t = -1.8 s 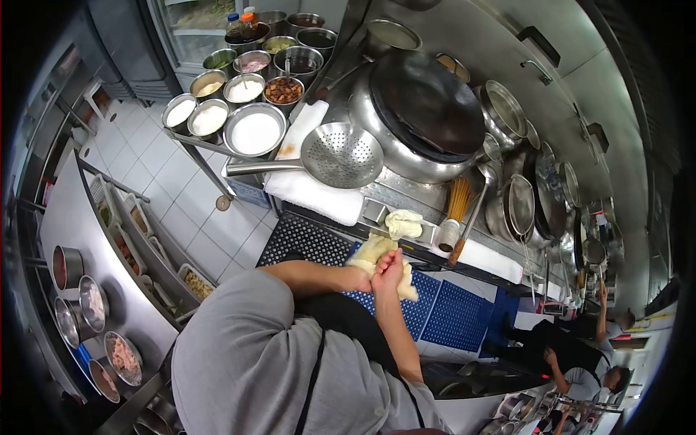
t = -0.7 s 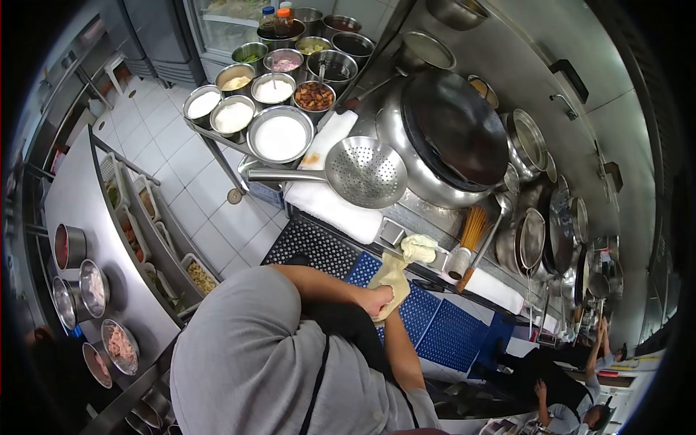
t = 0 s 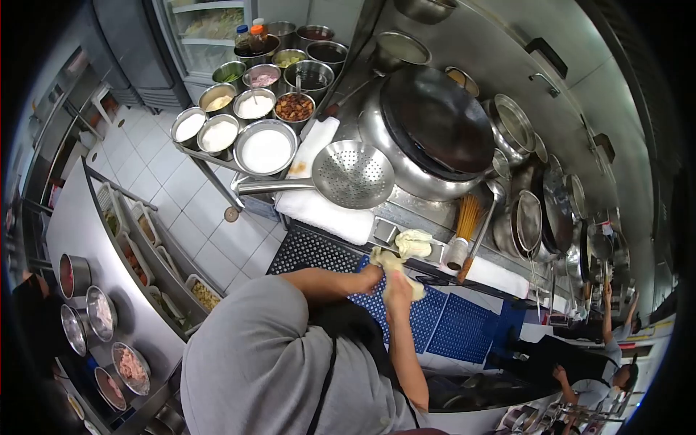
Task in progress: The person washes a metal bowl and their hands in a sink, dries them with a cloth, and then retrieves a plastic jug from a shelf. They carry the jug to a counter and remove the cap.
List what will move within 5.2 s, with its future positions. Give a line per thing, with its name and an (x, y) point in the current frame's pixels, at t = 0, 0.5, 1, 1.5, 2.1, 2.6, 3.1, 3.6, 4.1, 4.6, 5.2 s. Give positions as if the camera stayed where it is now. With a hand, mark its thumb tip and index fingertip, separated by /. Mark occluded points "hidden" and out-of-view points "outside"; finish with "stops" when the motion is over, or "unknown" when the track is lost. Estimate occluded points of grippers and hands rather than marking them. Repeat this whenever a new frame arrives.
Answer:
yellow cloth: (391, 268) (390, 269) (385, 273) (386, 277) (381, 285) (375, 276) (362, 254) hidden hidden hidden hidden
left hand: (387, 271)/(385, 276) (404, 299)/(403, 297) (399, 274)/(398, 280) (397, 283)/(401, 293) (403, 298)/(404, 310) (384, 288)/(383, 296) (381, 278)/(381, 281) (424, 307)/(425, 302) (449, 329)/(446, 326) (440, 337)/(439, 336) (444, 341)/(446, 341)
right hand: (395, 272)/(386, 270) (411, 279)/(399, 273) (412, 274)/(398, 281) (385, 292)/(391, 288) (403, 293)/(400, 295) (363, 300)/(380, 289) (391, 319)/(388, 317) (425, 350)/(422, 350) (434, 362)/(429, 363) (431, 353)/(428, 353) (433, 382)/(428, 389)

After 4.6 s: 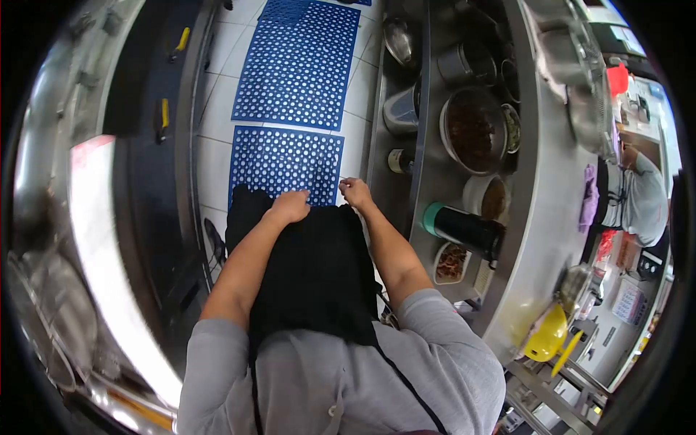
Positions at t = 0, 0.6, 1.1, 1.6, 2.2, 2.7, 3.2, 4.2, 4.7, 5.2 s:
large plastic sauce jug with gold flip cap: (400, 161) (407, 162) (352, 145) (323, 134) (353, 398) outside outside outside outside outside
left hand: (306, 207)/(304, 197) (315, 174)/(313, 160) (314, 157)/(312, 143) (280, 139)/(282, 131) (332, 401)/(300, 387) outside outside outside outside unknown
right hand: (341, 184)/(341, 183) (400, 148)/(412, 151) (360, 143)/(362, 142) (353, 143)/(349, 147) (354, 340)/(355, 341) outside outside outside outside outside

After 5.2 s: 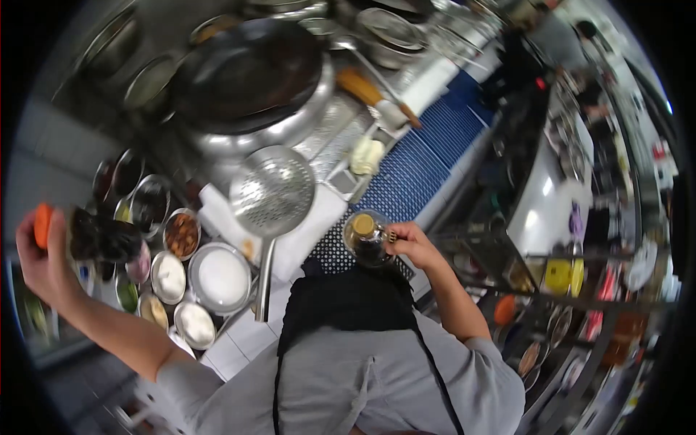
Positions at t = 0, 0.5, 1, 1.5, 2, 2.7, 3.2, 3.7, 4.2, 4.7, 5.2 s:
large plastic sauce jug with gold flip cap: (368, 238) (497, 208) (564, 202) (573, 206) (573, 208) (582, 202) (582, 202) (582, 202) (582, 202) (575, 205) (576, 204)
small dark sauce bottle: (100, 236) (505, 149) (553, 157) (568, 171) (570, 182) (563, 179) (561, 180) (559, 181) (562, 187) stops
orange bottle cap: (43, 226) (516, 125) (564, 148) (580, 171) (583, 181) hidden hidden (581, 178) (569, 166) (558, 166) (559, 166)
left hand: (54, 214)/(43, 213) (516, 138)/(515, 118) (565, 154)/(566, 146) (578, 173)/(581, 170) (582, 184)/(584, 180) (580, 181)/(582, 185) (580, 188)/(581, 186) (581, 180)/(584, 181) (570, 169)/(570, 170) (557, 168)/(560, 169) (557, 167)/(561, 168)
right hand: (390, 249)/(388, 249) (507, 221)/(505, 221) (570, 209)/(569, 211) (577, 209)/(576, 211) (575, 209)/(571, 214) (569, 171)/(572, 182) (575, 177)/(577, 187) (574, 174)/(576, 187) (575, 178)/(585, 189) (595, 206)/(600, 215) (594, 207)/(598, 212)

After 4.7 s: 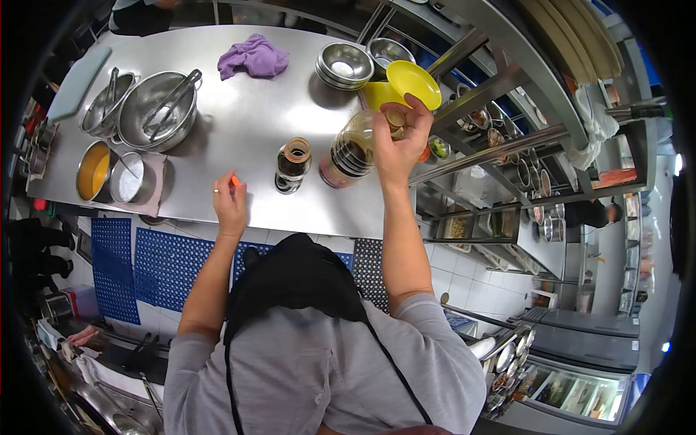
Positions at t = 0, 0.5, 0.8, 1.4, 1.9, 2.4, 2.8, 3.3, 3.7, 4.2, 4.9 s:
large plastic sauce jug with gold flip cap: (357, 149) (355, 149) (354, 153) (361, 155) (359, 159) (355, 172) (378, 181) (382, 176) (369, 172) (365, 164) (372, 159)
right hand: (382, 114)/(406, 100) (383, 116)/(398, 107) (388, 122)/(399, 109) (420, 128)/(416, 114) (417, 142)/(396, 127) (386, 159)/(390, 136) (401, 148)/(396, 138) (374, 130)/(373, 125) (342, 131)/(349, 130) (330, 130)/(345, 131) (333, 130)/(345, 125)

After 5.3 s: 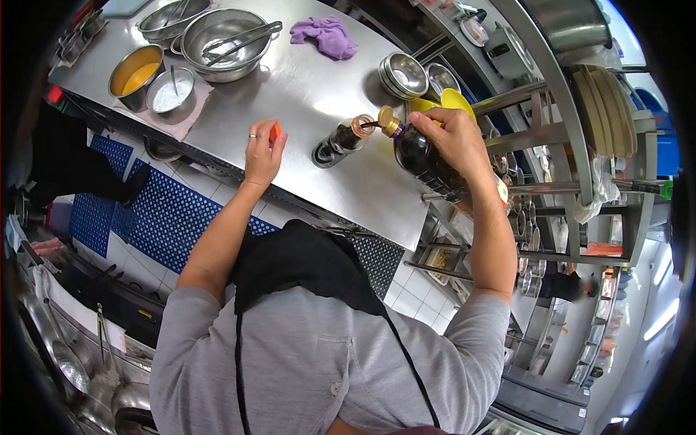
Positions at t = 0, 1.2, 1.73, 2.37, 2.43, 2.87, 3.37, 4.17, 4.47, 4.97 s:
large plastic sauce jug with gold flip cap: (430, 161) (446, 163) (448, 164) (448, 164) (448, 163) (448, 162) (448, 161) (424, 171) (438, 164) (480, 166)
orange bottle cap: (275, 132) (275, 132) (275, 132) (276, 131) (276, 131) (275, 131) (288, 124) (315, 109) (380, 123) (371, 124)
right hand: (417, 118)/(421, 120) (422, 118)/(427, 118) (422, 118)/(428, 117) (419, 116)/(426, 116) (420, 116)/(427, 116) (418, 116)/(423, 115) (418, 116)/(423, 115) (437, 135)/(428, 129) (457, 153)/(448, 145) (467, 175)/(478, 166)

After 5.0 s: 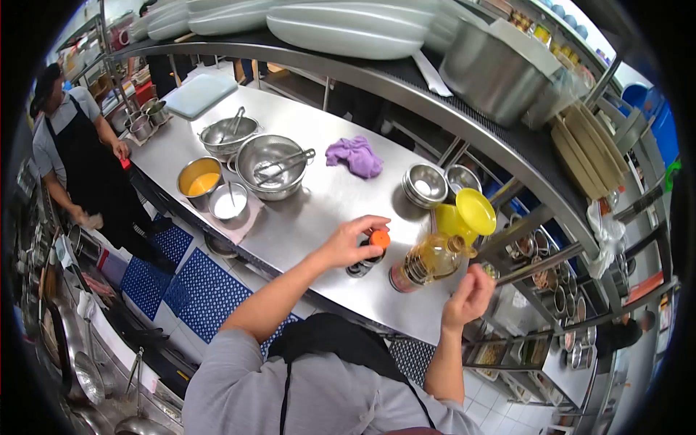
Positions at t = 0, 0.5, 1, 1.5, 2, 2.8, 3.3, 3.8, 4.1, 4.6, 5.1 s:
large plastic sauce jug with gold flip cap: (426, 262) (426, 262) (426, 262) (426, 262) (426, 262) (426, 262) (479, 252) (482, 255) (443, 255) (453, 290) (392, 387)
small dark sauce bottle: (365, 257) (366, 255) (366, 251) (367, 252) (372, 253) (371, 259) (357, 259) (360, 260) (371, 260) (357, 296) (312, 372)
orange bottle cap: (380, 239) (377, 238) (377, 239) (375, 236) (375, 241) (381, 246) (373, 246) (374, 247) (381, 248) (374, 298) (317, 384)
left hand: (381, 251)/(387, 221) (379, 250)/(378, 231) (383, 254)/(378, 233) (383, 258)/(377, 236) (387, 260)/(379, 238) (389, 263)/(381, 240) (386, 260)/(378, 241) (391, 258)/(378, 241) (395, 258)/(380, 243) (391, 299)/(374, 293) (333, 378)/(313, 380)
right hand: (463, 270)/(472, 260) (374, 243)/(386, 234) (377, 246)/(386, 233) (369, 246)/(385, 237) (372, 251)/(385, 241) (431, 271)/(460, 273) (430, 253)/(460, 229) (433, 249)/(464, 229) (427, 246)/(455, 223) (433, 271)/(440, 259) (384, 345)/(377, 339)

